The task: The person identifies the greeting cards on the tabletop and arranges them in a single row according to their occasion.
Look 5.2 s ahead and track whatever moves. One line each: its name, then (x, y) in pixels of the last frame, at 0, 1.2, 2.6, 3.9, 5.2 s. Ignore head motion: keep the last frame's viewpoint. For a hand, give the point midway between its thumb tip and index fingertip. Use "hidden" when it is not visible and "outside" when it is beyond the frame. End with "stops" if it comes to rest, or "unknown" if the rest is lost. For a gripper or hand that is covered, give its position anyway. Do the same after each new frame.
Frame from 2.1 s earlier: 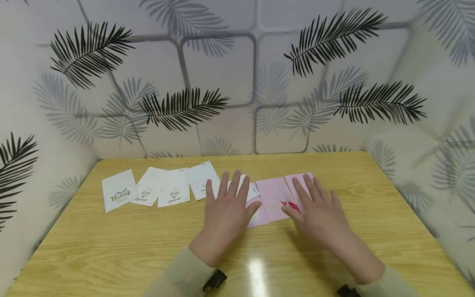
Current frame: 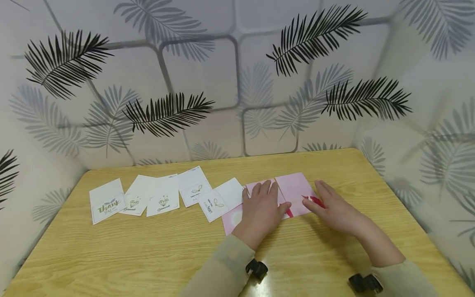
pink unicorn greeting card: (297, 194) (298, 193) (304, 188) (327, 175) (328, 179)
left hand: (280, 189) (285, 198) (288, 196) (315, 186) (319, 190)
right hand: (305, 189) (309, 199) (318, 187) (339, 179) (340, 183)

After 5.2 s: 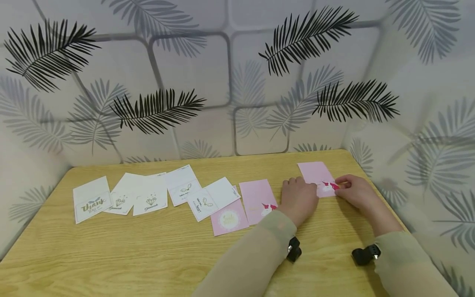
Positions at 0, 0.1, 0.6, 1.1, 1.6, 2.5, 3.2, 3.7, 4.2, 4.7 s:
pink unicorn greeting card: (259, 200) (259, 200) (259, 200) (259, 200) (259, 200) (259, 200) (259, 200) (259, 202) (260, 199) (265, 187)
left hand: (309, 190) (311, 189) (312, 188) (303, 189) (266, 188) (247, 203) (248, 205) (247, 205) (247, 205) (252, 193)
right hand: (330, 184) (332, 184) (333, 184) (328, 181) (302, 183) (277, 192) (275, 195) (274, 194) (274, 197) (280, 188)

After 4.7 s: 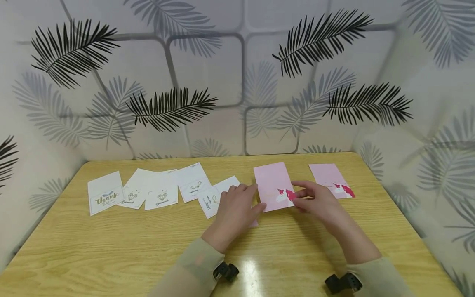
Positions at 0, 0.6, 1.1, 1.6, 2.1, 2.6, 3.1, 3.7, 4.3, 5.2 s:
pink unicorn greeting card: (275, 186) (287, 179) (298, 176) (304, 178) (303, 181) stops
left hand: (261, 192) (274, 187) (287, 183) (294, 185) (295, 186) (295, 187) (295, 189) (295, 188) (295, 188) (276, 177)
right hand: (289, 189) (299, 183) (311, 179) (316, 182) (316, 188) (314, 191) (312, 192) (312, 191) (312, 191) (314, 177)

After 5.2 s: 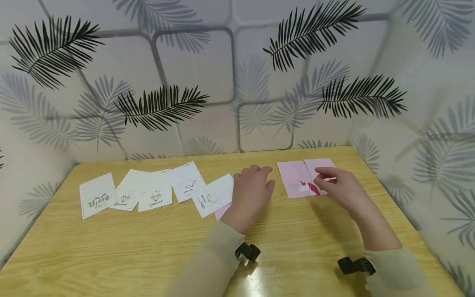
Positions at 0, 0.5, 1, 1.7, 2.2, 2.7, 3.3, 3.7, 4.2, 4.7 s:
pink card with white circle: (229, 209) (229, 209) (229, 209) (229, 209) (229, 209) (229, 209) (231, 208) (231, 207) (241, 206) (265, 193)
left hand: (271, 174) (227, 181) (224, 195) (222, 202) (223, 203) (222, 203) (223, 201) (223, 202) (223, 202) (231, 196)
right hand: (309, 173) (285, 179) (265, 187) (251, 195) (249, 197) (247, 198) (248, 199) (247, 203) (257, 201) (281, 192)

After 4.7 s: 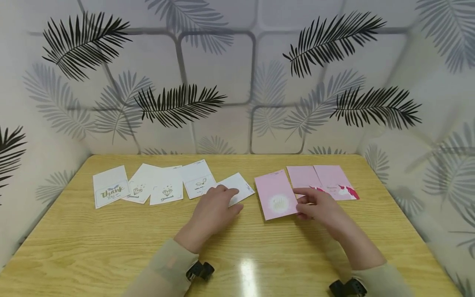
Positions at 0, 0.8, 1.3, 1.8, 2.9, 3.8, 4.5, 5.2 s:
pink card with white circle: (276, 195) (279, 174) (278, 178) (277, 182) stops
left hand: (241, 195) (266, 181) (267, 183) (267, 188) (268, 190) (268, 190) (250, 180) (215, 183)
right hand: (291, 195) (292, 180) (291, 184) (290, 187) (287, 191) (287, 191) (286, 182) (262, 185)

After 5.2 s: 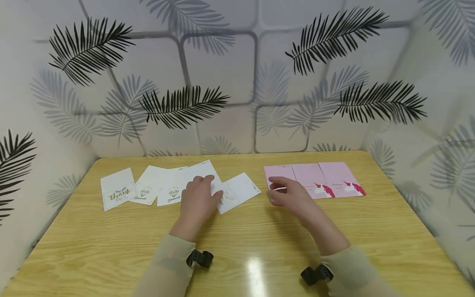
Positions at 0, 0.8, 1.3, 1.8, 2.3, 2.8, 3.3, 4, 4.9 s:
white card with gold heart design: (236, 192) (232, 192) (232, 193) (231, 194) (230, 195) (228, 196) (232, 180) (250, 173) (252, 182)
left hand: (220, 183) (222, 189) (222, 190) (222, 191) (219, 186) (216, 187) (220, 176) (238, 174) (244, 183)
right hand: (267, 183) (251, 185) (248, 185) (243, 184) (243, 185) (244, 185) (249, 182) (265, 177) (266, 186)

